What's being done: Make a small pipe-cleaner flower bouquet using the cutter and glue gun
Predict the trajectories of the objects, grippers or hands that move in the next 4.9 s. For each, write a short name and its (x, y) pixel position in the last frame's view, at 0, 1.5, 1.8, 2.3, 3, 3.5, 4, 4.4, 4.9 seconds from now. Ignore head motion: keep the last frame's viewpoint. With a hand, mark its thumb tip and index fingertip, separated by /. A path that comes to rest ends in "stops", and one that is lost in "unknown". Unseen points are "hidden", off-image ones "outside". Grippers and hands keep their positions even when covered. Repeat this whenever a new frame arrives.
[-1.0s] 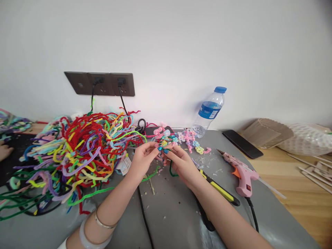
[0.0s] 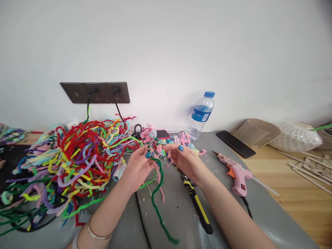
dark green pipe cleaner: (154, 197) (151, 195) (149, 194) (143, 197) (131, 163) (136, 152) (137, 155) (134, 159) (143, 163)
pink and blue pipe-cleaner flower sprig: (152, 141) (172, 149) (171, 150) (169, 151) (168, 153) (167, 154) (174, 146) (177, 143) (176, 140)
left hand: (154, 152)/(153, 155) (163, 163)/(166, 160) (161, 162)/(166, 166) (156, 159)/(162, 160) (159, 159)/(158, 159) (160, 155)/(156, 157) (159, 158)/(155, 158) (159, 159)/(158, 161) (155, 163)/(161, 157)
right hand: (177, 146)/(164, 151) (165, 157)/(165, 154) (163, 158)/(164, 157) (160, 161)/(162, 160) (160, 163)/(161, 161) (160, 163)/(159, 159) (166, 151)/(168, 149) (170, 150)/(173, 148) (175, 146)/(173, 146)

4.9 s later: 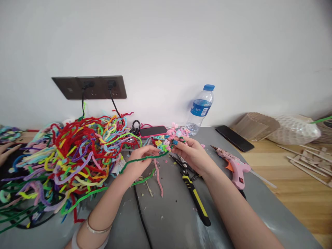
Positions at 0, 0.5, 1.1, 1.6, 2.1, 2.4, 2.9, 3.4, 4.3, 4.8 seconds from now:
dark green pipe cleaner: (141, 159) (148, 176) (146, 179) (146, 179) (147, 178) (146, 179) (141, 196) (141, 180) (140, 181) (161, 173)
pink and blue pipe-cleaner flower sprig: (174, 136) (170, 137) (167, 140) (165, 142) (164, 142) (170, 138) (170, 139) (167, 143) (179, 172) (181, 189)
black and yellow cutter pliers: (193, 191) (193, 191) (193, 191) (193, 191) (193, 191) (193, 191) (193, 191) (193, 191) (203, 192) (235, 210)
left hand: (153, 159)/(159, 153) (163, 155)/(163, 153) (166, 159)/(165, 160) (163, 159)/(163, 161) (160, 158)/(161, 161) (163, 155)/(163, 156) (162, 161)/(163, 160) (152, 147)/(154, 151) (158, 162)/(155, 172) (162, 175)/(159, 182)
right hand: (173, 142)/(172, 142) (169, 148)/(170, 150) (166, 153)/(169, 152) (165, 153)/(167, 155) (162, 154)/(167, 155) (165, 149)/(165, 149) (165, 145)/(168, 147) (165, 149)/(165, 150) (201, 194)/(202, 176) (230, 218)/(217, 197)

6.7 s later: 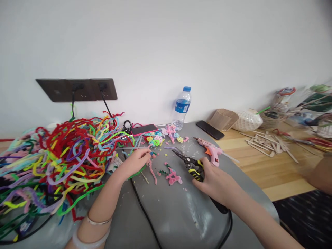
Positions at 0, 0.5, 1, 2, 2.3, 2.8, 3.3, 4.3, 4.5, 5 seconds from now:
dark green pipe cleaner: (139, 172) (160, 158) (183, 145) (178, 117) (174, 123) (178, 132) (176, 133) (180, 138) (181, 138) (179, 138)
pink and blue pipe-cleaner flower sprig: (172, 176) (172, 176) (172, 176) (169, 168) (159, 152) (153, 145) (150, 144) (155, 144) (155, 147) (161, 151)
black and yellow cutter pliers: (196, 170) (188, 175) stops
left hand: (153, 153)/(155, 158) (155, 146)/(156, 148) (165, 156)/(168, 154) (164, 170)/(172, 165) (157, 150)/(156, 147) (151, 146)/(148, 141) (150, 141)/(143, 143) (154, 146)/(151, 138) (154, 146)/(152, 140) (159, 155)/(156, 145)
right hand: (196, 178)/(197, 169) (175, 162)/(169, 156) (177, 148)/(172, 153) (170, 121)/(168, 126) (171, 121)/(172, 129) (161, 130)/(169, 137) (162, 130)/(163, 132) (160, 136)/(159, 134) (162, 134)/(159, 133) (160, 138)/(160, 139)

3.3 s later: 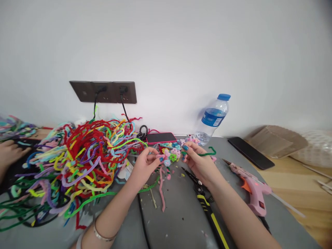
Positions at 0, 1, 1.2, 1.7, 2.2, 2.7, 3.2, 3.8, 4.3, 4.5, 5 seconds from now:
dark green pipe cleaner: (201, 154) (207, 163) (209, 165) (204, 161) (198, 156) (197, 157) (196, 154) (163, 146) (181, 153) (181, 151) (200, 151)
pink and blue pipe-cleaner flower sprig: (165, 161) (171, 162) (171, 165) (178, 174) (178, 171) (179, 178) (178, 176) (176, 174) (171, 170) (170, 170) (173, 181)
left hand: (165, 157)/(158, 156) (170, 164)/(167, 152) (170, 164)/(168, 154) (174, 176)/(172, 162) (173, 171)/(172, 164) (173, 176)/(175, 170) (172, 173)/(173, 172) (167, 173)/(170, 174) (166, 168)/(167, 168) (166, 169)/(168, 168) (168, 180)/(171, 178)
right hand: (183, 147)/(183, 148) (179, 153)/(178, 151) (182, 152)/(179, 151) (178, 155)/(179, 156) (176, 162)/(176, 164) (178, 167)/(178, 169) (178, 168)/(177, 170) (173, 161)/(170, 163) (173, 161)/(171, 165) (175, 161)/(173, 163) (182, 154)/(179, 153)

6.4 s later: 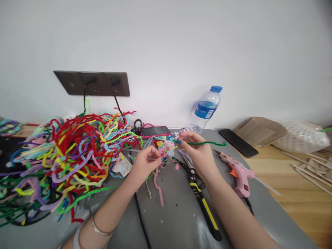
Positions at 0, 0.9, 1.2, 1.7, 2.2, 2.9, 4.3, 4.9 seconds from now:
dark green pipe cleaner: (203, 143) (202, 144) (198, 134) (200, 166) (202, 160) (196, 162) (194, 150) (165, 124)
left hand: (165, 159)/(158, 158) (165, 159)/(165, 152) (163, 154)/(164, 153) (164, 161)/(164, 152) (162, 158)/(162, 152) (161, 156)/(162, 152) (158, 155)/(159, 151) (160, 159)/(162, 151)
right hand: (177, 141)/(179, 137) (173, 144)/(174, 141) (177, 141)/(180, 134) (173, 149)/(169, 144) (171, 152)/(166, 146) (168, 154)/(163, 154) (168, 151)/(166, 149) (168, 152)/(167, 152)

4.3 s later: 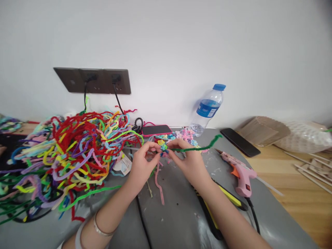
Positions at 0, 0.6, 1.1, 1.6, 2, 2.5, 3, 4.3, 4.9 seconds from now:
dark green pipe cleaner: (196, 149) (166, 123) (177, 121) (177, 131) (212, 157) (207, 173) (187, 194) (189, 180) (161, 193)
pink and blue pipe-cleaner flower sprig: (164, 156) (166, 157) (166, 157) (173, 165) (171, 158) (168, 157) (163, 157) (162, 152) (161, 153)
left hand: (159, 154)/(160, 150) (161, 158)/(163, 150) (166, 156)/(163, 150) (175, 162)/(171, 161) (168, 159)/(167, 159) (163, 156)/(163, 156) (161, 155)/(160, 151) (160, 155)/(161, 155) (159, 152)/(161, 153)
right hand: (169, 150)/(168, 148) (169, 151)/(168, 150) (171, 148)/(169, 150) (172, 148)/(165, 149) (177, 145)/(175, 147) (172, 149)/(169, 151) (169, 153)/(164, 157) (169, 152)/(166, 154) (168, 153)/(165, 160)

